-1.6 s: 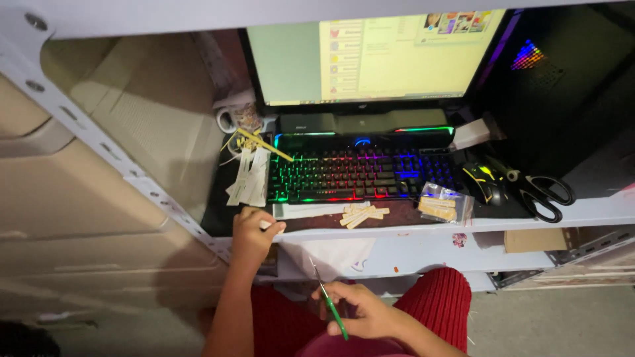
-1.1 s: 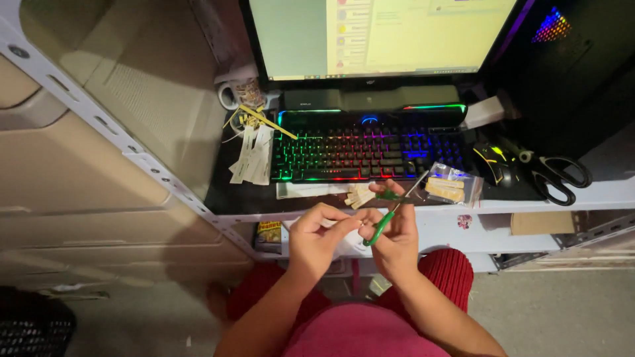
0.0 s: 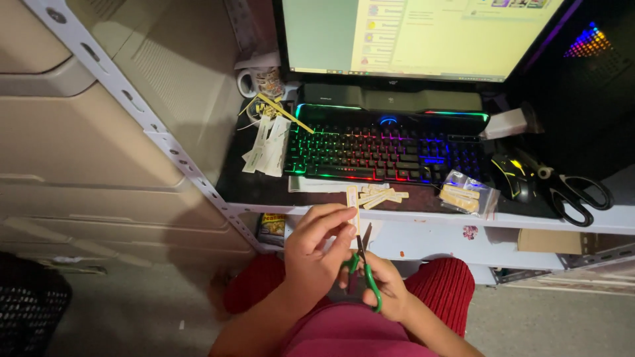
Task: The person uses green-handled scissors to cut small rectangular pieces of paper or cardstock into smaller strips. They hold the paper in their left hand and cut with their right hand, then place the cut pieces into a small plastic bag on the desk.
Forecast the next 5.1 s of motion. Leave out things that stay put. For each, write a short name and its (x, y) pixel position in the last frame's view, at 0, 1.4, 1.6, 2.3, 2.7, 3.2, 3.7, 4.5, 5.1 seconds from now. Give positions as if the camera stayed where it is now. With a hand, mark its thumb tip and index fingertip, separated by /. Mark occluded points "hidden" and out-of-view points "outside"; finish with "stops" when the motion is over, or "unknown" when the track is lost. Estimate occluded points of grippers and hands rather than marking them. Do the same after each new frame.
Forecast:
right hand: (368, 296)/(340, 262) (359, 290)/(346, 285) (360, 289)/(342, 280) (360, 287)/(349, 288) (363, 292)/(343, 279) (362, 290)/(348, 284) (360, 289)/(344, 276) (359, 290)/(344, 270) (351, 290)/(340, 267)

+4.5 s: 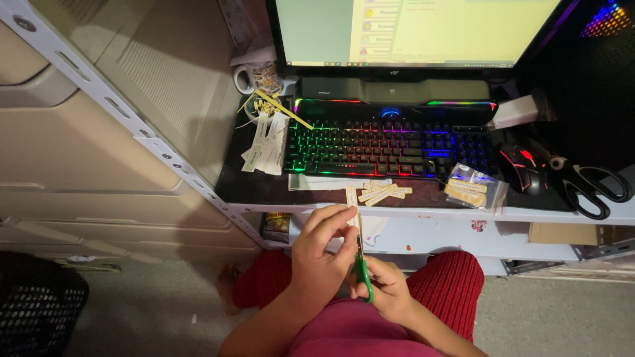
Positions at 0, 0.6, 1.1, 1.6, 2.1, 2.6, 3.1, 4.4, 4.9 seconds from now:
green-handled scissors: (362, 257) (358, 261) (367, 259) (367, 256) (366, 254) (364, 253) (371, 254) (383, 238) (381, 237)
yellow-edged paper label strip: (353, 209) (348, 212) (360, 229) (362, 226) (359, 225) (358, 225) (365, 231) (350, 227) (348, 221)
left hand: (352, 228)/(355, 211) (345, 218)/(349, 209) (357, 234)/(361, 219) (358, 231)/(363, 217) (356, 230)/(361, 214) (354, 231)/(358, 215) (360, 236)/(366, 222) (345, 233)/(350, 214) (347, 230)/(348, 216)
right hand: (360, 289)/(344, 268) (352, 289)/(341, 265) (366, 290)/(353, 280) (366, 288)/(352, 275) (363, 285)/(350, 275) (361, 284)/(348, 267) (369, 283)/(352, 264) (368, 269)/(363, 229) (361, 266)/(363, 225)

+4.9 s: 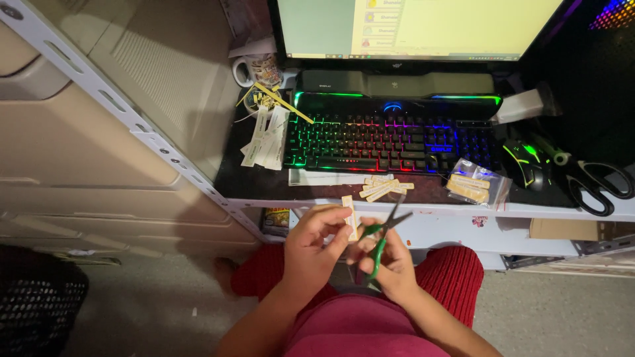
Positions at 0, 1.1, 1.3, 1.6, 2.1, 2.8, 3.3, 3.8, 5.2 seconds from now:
green-handled scissors: (383, 234) (377, 241) (373, 257) (372, 254) stops
yellow-edged paper label strip: (349, 218) (348, 211) (360, 211) (360, 211) (360, 212) (360, 211) (361, 211) (360, 211) (366, 218)
left hand: (348, 228)/(349, 214) (347, 217)/(344, 220) (360, 216)/(352, 224) (359, 217)/(354, 223) (359, 217)/(353, 223) (359, 217)/(354, 225) (360, 216)/(355, 223) (359, 216)/(355, 221) (364, 223)/(360, 229)
right hand: (362, 264)/(364, 222) (378, 280)/(354, 243) (377, 296)/(350, 256) (376, 292)/(351, 255) (373, 291)/(350, 256) (374, 289)/(350, 260) (371, 288)/(353, 262) (367, 284)/(353, 264) (366, 283)/(358, 263)

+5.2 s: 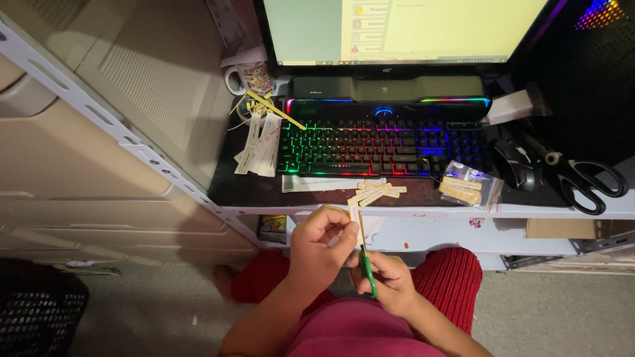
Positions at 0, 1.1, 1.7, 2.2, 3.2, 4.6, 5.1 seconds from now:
green-handled scissors: (364, 253) (364, 257) (365, 258) (367, 256) (365, 253) (411, 214) (372, 251)
yellow-edged paper label strip: (355, 221) (357, 232) (357, 234) (361, 236) (356, 236) (350, 240) (339, 233)
left hand: (353, 226)/(349, 232) (352, 223)/(348, 234) (352, 223)/(347, 235) (357, 227)/(351, 238) (353, 226)/(349, 236) (364, 249)/(357, 236) (353, 229)/(347, 238)
right hand: (357, 285)/(350, 266) (361, 289)/(347, 267) (365, 292)/(346, 270) (366, 286)/(349, 266) (361, 282)/(351, 268) (375, 234)/(407, 196) (368, 295)/(344, 246)

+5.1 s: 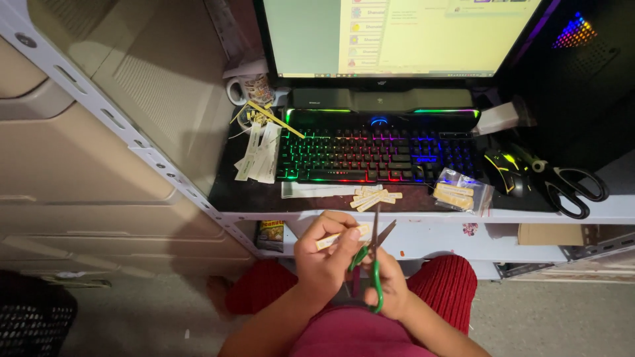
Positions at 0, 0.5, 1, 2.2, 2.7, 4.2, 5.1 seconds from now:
left hand: (354, 231)/(348, 241) (360, 234)/(354, 243) (360, 235)/(356, 245) (361, 235)/(357, 242) (358, 234)/(352, 238) (355, 230)/(352, 233) (354, 226)/(354, 227)
right hand: (370, 295)/(345, 250) (368, 299)/(345, 252) (365, 298)/(346, 255) (368, 297)/(350, 269) (367, 301)/(351, 277) (366, 302)/(347, 271) (365, 302)/(346, 271)

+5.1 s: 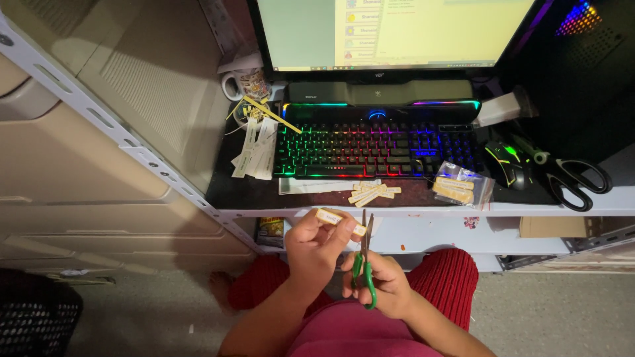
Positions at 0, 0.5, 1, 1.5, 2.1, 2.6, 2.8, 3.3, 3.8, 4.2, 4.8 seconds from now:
green-handled scissors: (363, 258) (361, 260) (359, 266) (371, 250) (405, 217) (413, 219) (390, 243) (370, 260) stops
yellow-edged paper label strip: (341, 222) (340, 218) (345, 217) (346, 226) (365, 243) (350, 247) (333, 242) (344, 247) stops
left hand: (351, 222)/(351, 224) (350, 219)/(342, 232) (350, 220)/(342, 225) (349, 223)/(346, 229) (365, 255)/(358, 268) (362, 242)/(359, 250) (345, 233)/(344, 243) (355, 238)/(355, 253) stops
right hand: (362, 299)/(344, 268) (359, 302)/(345, 273) (350, 302)/(344, 280) (373, 284)/(352, 260) (372, 238)/(402, 195) (373, 240)/(400, 200) (381, 281)/(365, 250) (368, 303)/(344, 262) (365, 300)/(351, 275) stops

